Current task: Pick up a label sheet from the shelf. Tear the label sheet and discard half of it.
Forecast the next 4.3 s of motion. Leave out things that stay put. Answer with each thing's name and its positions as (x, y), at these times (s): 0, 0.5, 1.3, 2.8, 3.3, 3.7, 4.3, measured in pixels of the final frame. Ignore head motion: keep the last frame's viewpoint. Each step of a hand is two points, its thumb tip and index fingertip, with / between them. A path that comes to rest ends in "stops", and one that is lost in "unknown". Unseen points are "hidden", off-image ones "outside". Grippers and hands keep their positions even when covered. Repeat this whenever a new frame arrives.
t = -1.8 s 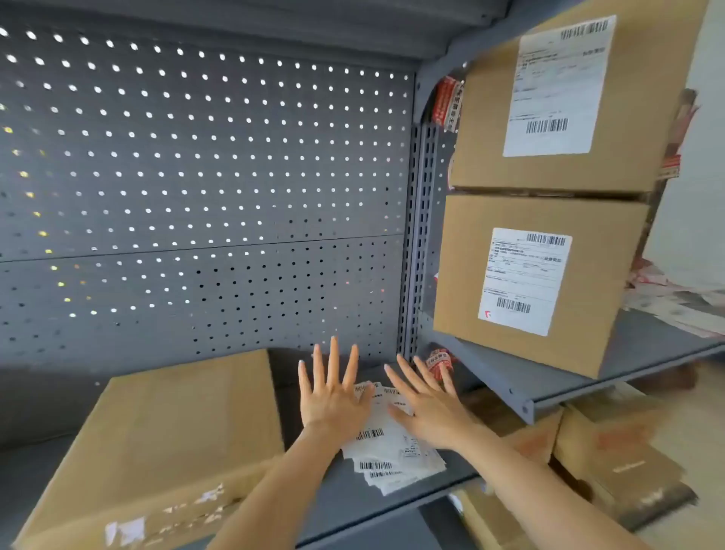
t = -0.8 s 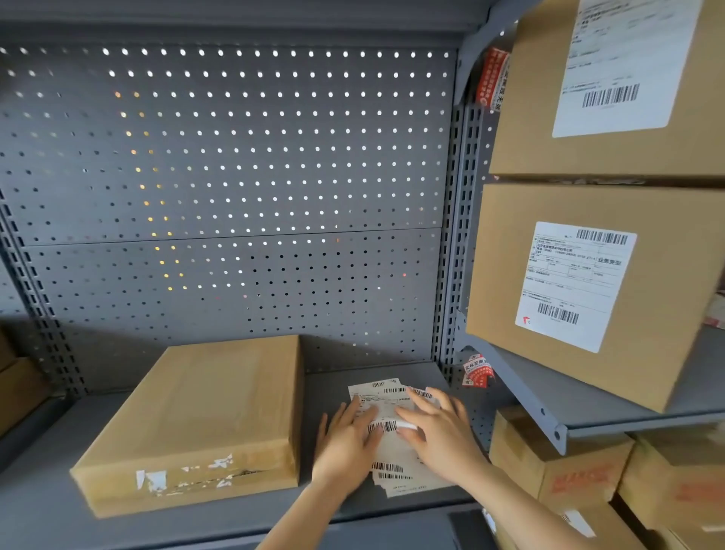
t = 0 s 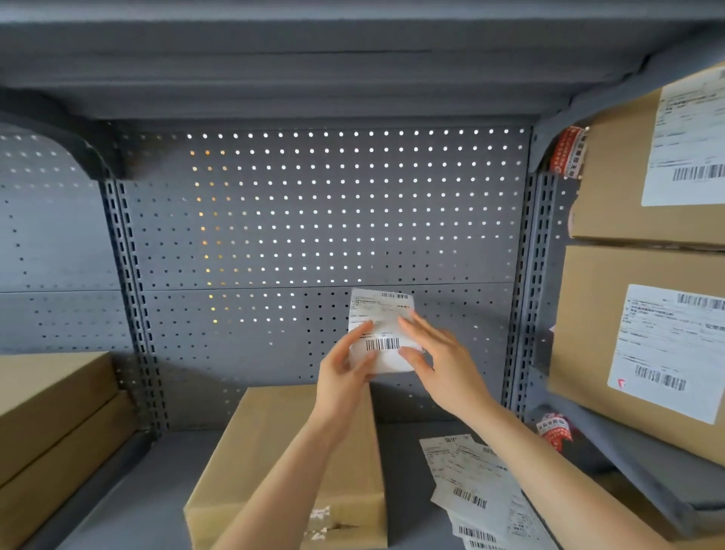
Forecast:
white printed shipping label: (381, 330) (249, 302) (222, 304) (240, 305) (245, 303) (250, 302) (260, 302)
left hand: (379, 351)/(377, 324) (255, 328)/(251, 301) (233, 328)/(229, 303) (246, 328)/(243, 304) (252, 327)/(249, 303) (255, 326)/(253, 303) (263, 325)/(259, 301)
right hand: (399, 347)/(398, 312) (301, 326)/(297, 321) (276, 339)/(272, 346) (286, 339)/(283, 347) (291, 334)/(288, 343) (297, 334)/(291, 342) (305, 335)/(300, 340)

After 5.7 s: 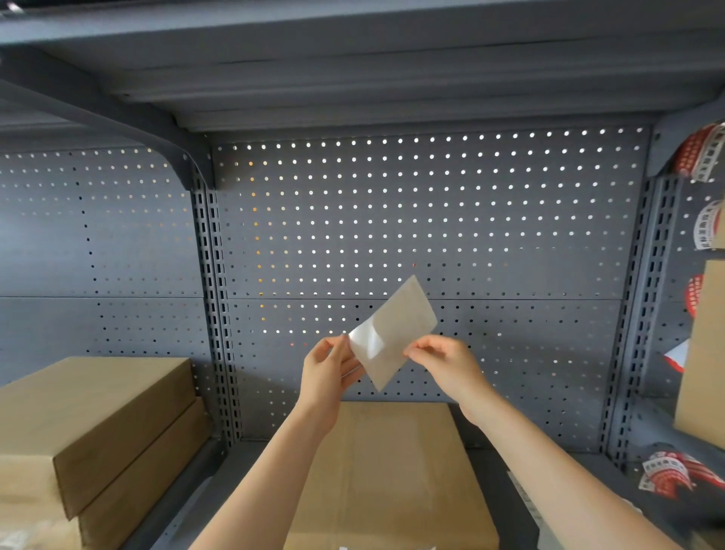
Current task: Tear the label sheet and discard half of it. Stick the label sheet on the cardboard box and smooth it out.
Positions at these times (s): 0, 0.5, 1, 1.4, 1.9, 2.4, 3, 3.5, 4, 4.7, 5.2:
white printed shipping label: (389, 331) (373, 364) (361, 354) (352, 355) (334, 353) (427, 372) (499, 415) (499, 402) (423, 349) (383, 308) (401, 308)
translucent label backing paper: (395, 332) (388, 359) (407, 358) (441, 355) (486, 354) (569, 390) (610, 481) (522, 533) stops
left hand: (349, 336)/(357, 347) (360, 337)/(365, 353) (327, 345)/(340, 345) (306, 351)/(322, 352) (290, 348)/(304, 352) (391, 348)/(402, 359) (460, 387)/(475, 397) (461, 373)/(475, 387) (381, 321)/(389, 338) (389, 330)/(372, 317) (405, 354)/(376, 316)
right hand: (408, 347)/(403, 353) (389, 346)/(390, 355) (431, 348)/(430, 355) (480, 341)/(475, 344) (521, 337)/(514, 335) (564, 367)/(556, 366) (592, 459)/(593, 466) (571, 422)/(576, 428) (431, 324)/(433, 326) (387, 314)/(380, 327) (424, 333)/(415, 318)

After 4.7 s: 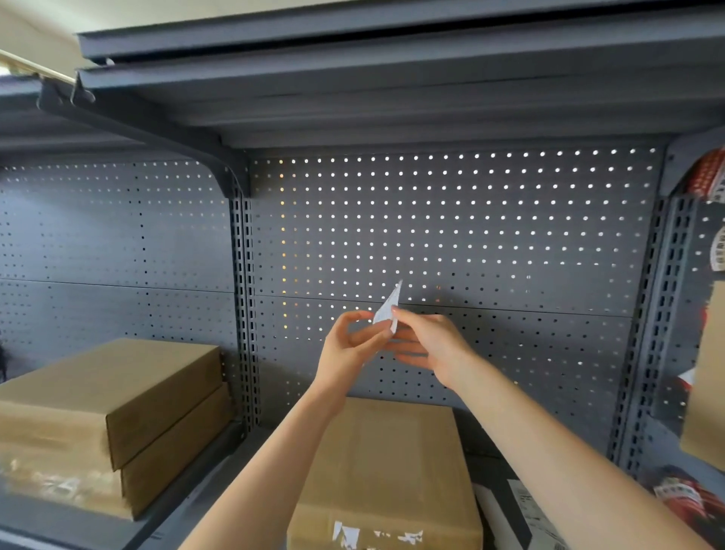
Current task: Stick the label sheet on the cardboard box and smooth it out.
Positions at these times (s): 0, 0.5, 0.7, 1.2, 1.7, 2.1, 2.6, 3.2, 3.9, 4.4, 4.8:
white printed shipping label: (387, 310) (406, 311) (401, 318) (396, 349) (394, 393) (390, 414) (390, 420) (390, 422) (390, 424) (391, 436) (393, 443)
left hand: (391, 329)/(377, 317) (406, 353)/(382, 317) (391, 338)/(368, 319) (387, 372)/(383, 361) (378, 433)/(375, 400) (375, 459)/(369, 419) (374, 461)/(369, 425) (376, 461)/(368, 412) (379, 441)/(369, 400) (387, 416)/(369, 402) (376, 401)/(361, 406)
right hand: (391, 315)/(385, 327) (427, 336)/(419, 321) (425, 343)/(417, 328) (422, 384)/(413, 360) (415, 421)/(409, 403) (412, 446)/(406, 427) (410, 454)/(407, 433) (410, 458)/(407, 412) (404, 443)/(411, 403) (397, 421)/(413, 412) (405, 402)/(421, 411)

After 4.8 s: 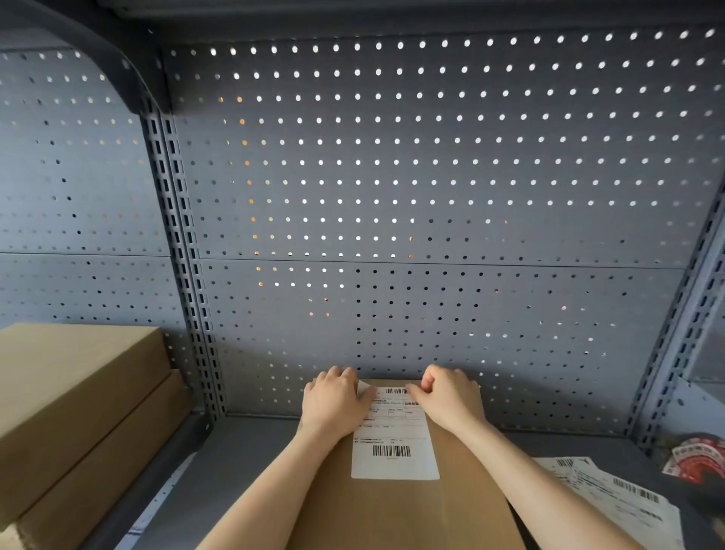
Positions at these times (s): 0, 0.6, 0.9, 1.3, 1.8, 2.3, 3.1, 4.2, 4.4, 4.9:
left hand: (371, 383)/(351, 388) (383, 373)/(325, 370) (383, 378)/(326, 376) (373, 377)/(329, 377) (345, 386)/(334, 382) (375, 390)/(326, 370) (370, 394)/(329, 375) (386, 415)/(343, 384) (373, 412)/(345, 384) (384, 423)/(345, 387)
right hand: (406, 382)/(427, 393) (396, 371)/(441, 375) (394, 375)/(437, 378) (404, 376)/(436, 377) (428, 388)/(441, 377) (403, 387)/(446, 387) (420, 397)/(451, 384) (411, 415)/(454, 394) (428, 416)/(452, 394) (416, 427)/(458, 404)

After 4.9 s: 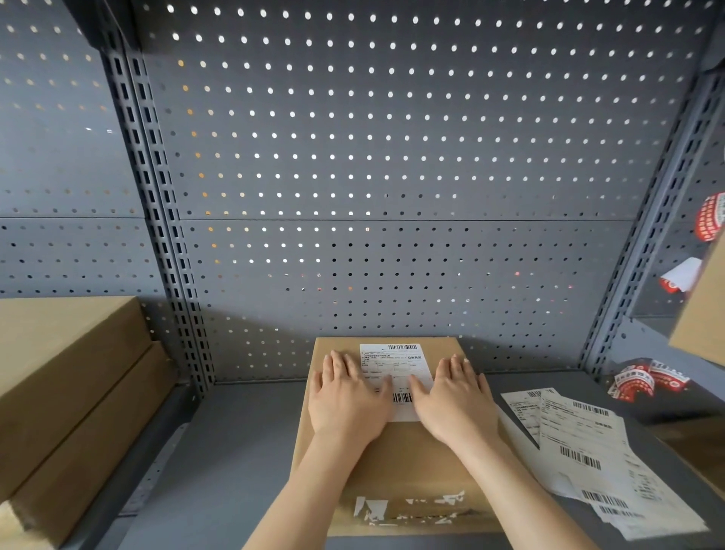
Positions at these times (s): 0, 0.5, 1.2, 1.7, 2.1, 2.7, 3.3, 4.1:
left hand: (385, 370)/(342, 343) (385, 377)/(347, 348) (394, 392)/(343, 356) (359, 391)/(348, 359) (397, 401)/(338, 362) (364, 401)/(350, 362) (357, 394)/(349, 360) (417, 369)/(403, 339)
right hand: (413, 372)/(447, 350) (415, 377)/(442, 353) (405, 394)/(447, 365) (450, 394)/(444, 367) (405, 401)/(455, 372) (456, 401)/(447, 372) (462, 394)/(446, 366) (502, 384)/(494, 356)

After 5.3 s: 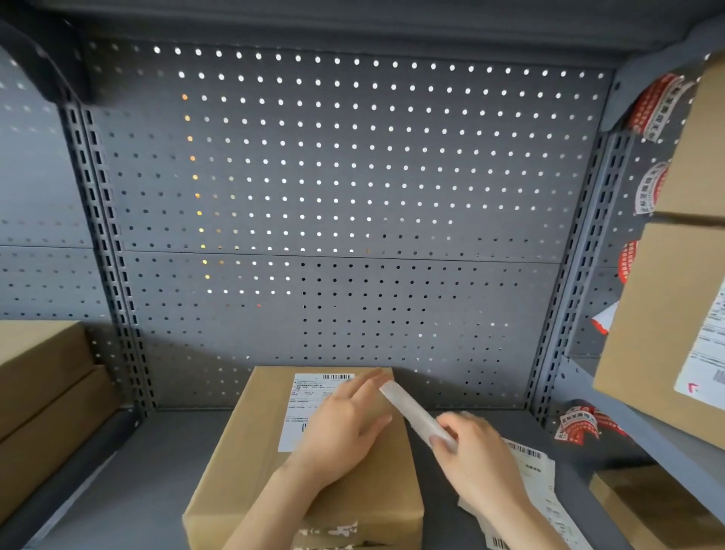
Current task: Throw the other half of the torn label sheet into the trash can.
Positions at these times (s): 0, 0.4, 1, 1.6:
translucent label backing paper: (418, 416) (272, 419) outside outside
left hand: (390, 411)/(393, 369) (250, 419)/(255, 388) outside outside
right hand: (432, 429)/(435, 437) (296, 415)/(285, 401) outside outside

